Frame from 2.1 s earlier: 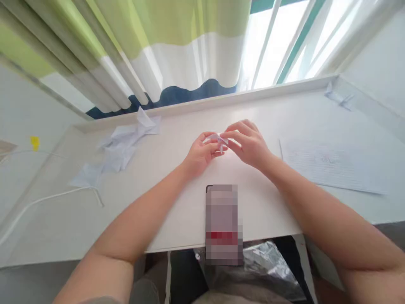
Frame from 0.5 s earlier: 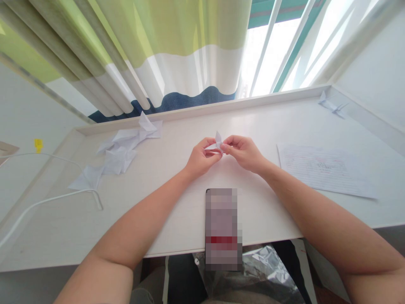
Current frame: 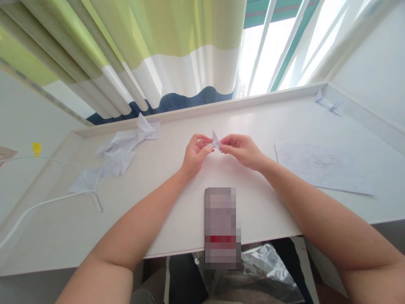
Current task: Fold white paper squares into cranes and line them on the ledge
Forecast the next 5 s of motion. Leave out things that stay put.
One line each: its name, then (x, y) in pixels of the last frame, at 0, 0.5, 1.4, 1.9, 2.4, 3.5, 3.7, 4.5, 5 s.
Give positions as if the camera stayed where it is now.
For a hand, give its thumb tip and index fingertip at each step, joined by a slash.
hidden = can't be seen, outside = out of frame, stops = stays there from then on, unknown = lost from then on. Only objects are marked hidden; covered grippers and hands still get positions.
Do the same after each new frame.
left hand: (214, 147)/(208, 143) (221, 148)/(213, 147) (220, 147)/(215, 145) (219, 146)/(216, 146) (214, 139)/(213, 143) (218, 141)/(213, 145) stops
right hand: (216, 147)/(218, 148) (216, 147)/(219, 150) (218, 147)/(218, 145) (217, 147)/(218, 149) (220, 151)/(216, 138) (222, 149)/(221, 149) (222, 147)/(221, 148) (224, 145)/(223, 143) (221, 144)/(223, 149)

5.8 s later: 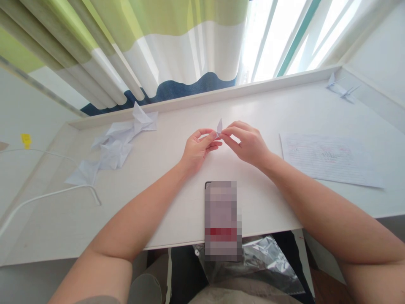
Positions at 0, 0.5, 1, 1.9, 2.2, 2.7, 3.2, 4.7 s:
left hand: (219, 132)/(212, 134) (220, 133)/(212, 135) (223, 137)/(220, 136) (215, 128)/(218, 131) (227, 141)/(215, 141) (219, 136)/(211, 139) (226, 140)/(219, 140) (219, 133)/(216, 136)
right hand: (222, 135)/(221, 141) (222, 135)/(221, 139) (224, 134)/(222, 139) (224, 127)/(224, 131) (222, 128)/(221, 134) (220, 132)/(220, 139) (218, 135)/(220, 139) (221, 135)/(226, 135)

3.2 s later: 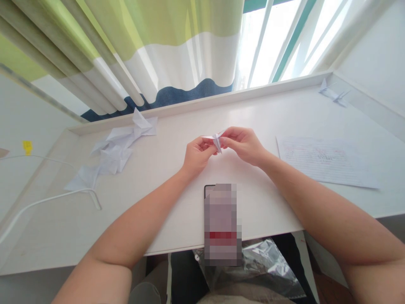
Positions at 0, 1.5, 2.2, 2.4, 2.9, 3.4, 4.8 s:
left hand: (224, 144)/(217, 144) (217, 137)/(215, 140) (218, 139)/(215, 142) (218, 139)/(214, 143) (217, 140)/(214, 144) (218, 141)/(217, 144) (220, 142)/(218, 144)

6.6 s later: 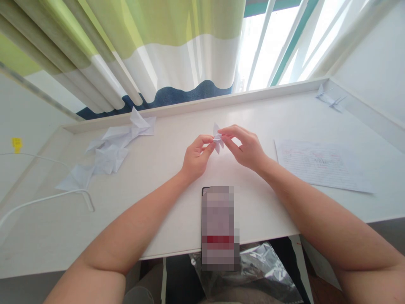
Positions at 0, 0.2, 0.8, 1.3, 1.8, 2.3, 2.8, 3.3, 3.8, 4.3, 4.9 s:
left hand: (217, 144)/(216, 144) (216, 143)/(215, 144) (216, 143)/(214, 144) (216, 141)/(212, 143) (218, 144)/(218, 143) (218, 140)/(215, 141) (217, 139)/(214, 142) (215, 138)/(215, 138) (214, 137)/(212, 141) (211, 135)/(209, 142) (213, 138)/(209, 142)
right hand: (223, 138)/(217, 138) (223, 138)/(216, 140) (225, 137)/(217, 140) (223, 137)/(217, 140) (222, 135)/(220, 139) (218, 140)/(215, 140) (219, 139)/(216, 137) (216, 140)/(212, 139) (217, 145)/(212, 140) stops

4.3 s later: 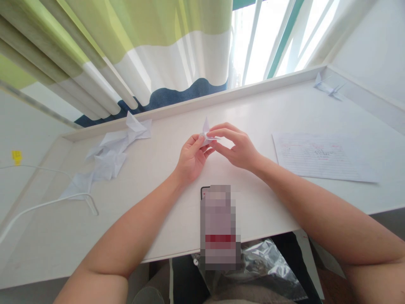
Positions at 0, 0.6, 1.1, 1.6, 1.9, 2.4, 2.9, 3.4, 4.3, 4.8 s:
white paper crane: (206, 136) (209, 135) (210, 136) (210, 137) (210, 136) (209, 134) (210, 133) (210, 133) (213, 132) (214, 131)
left hand: (205, 134)/(205, 141) (208, 137)/(205, 141) (210, 139)/(205, 141) (211, 139)/(205, 141) (211, 138)/(207, 136) (211, 138)/(207, 133) (211, 138)/(207, 136) (215, 141)/(209, 140) (211, 138)/(208, 142) (215, 141)/(208, 136)
right hand: (213, 143)/(206, 139) (213, 142)/(207, 140) (216, 140)/(209, 137) (214, 140)/(211, 137) (213, 139)/(210, 136) (214, 138)/(212, 136) (214, 137)/(212, 135) (216, 137)/(213, 135) (216, 133)/(216, 131) (218, 129)/(219, 128)

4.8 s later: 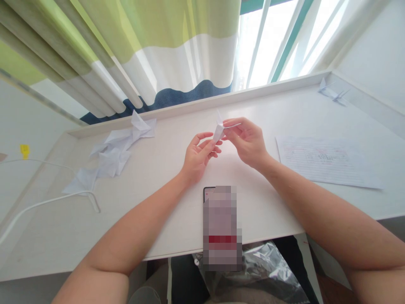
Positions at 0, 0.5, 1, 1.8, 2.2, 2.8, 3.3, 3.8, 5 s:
white paper crane: (219, 132) (221, 129) (216, 128) (217, 132) (216, 133) (216, 137) (215, 141) (211, 139) (210, 138)
left hand: (219, 142)/(213, 137) (222, 144)/(217, 140) (217, 141)/(211, 140) (223, 145)/(217, 146) (216, 143)/(210, 139) (213, 139)/(211, 139) (215, 136)/(211, 136) (209, 133)/(206, 134) (214, 135)/(210, 137)
right hand: (223, 130)/(224, 129) (224, 128)/(224, 127) (225, 127)/(229, 120) (216, 136)/(220, 142) (217, 136)/(220, 143) (216, 137)/(221, 144) (213, 141)/(221, 144) (220, 144)/(208, 142) (220, 140)/(210, 140)

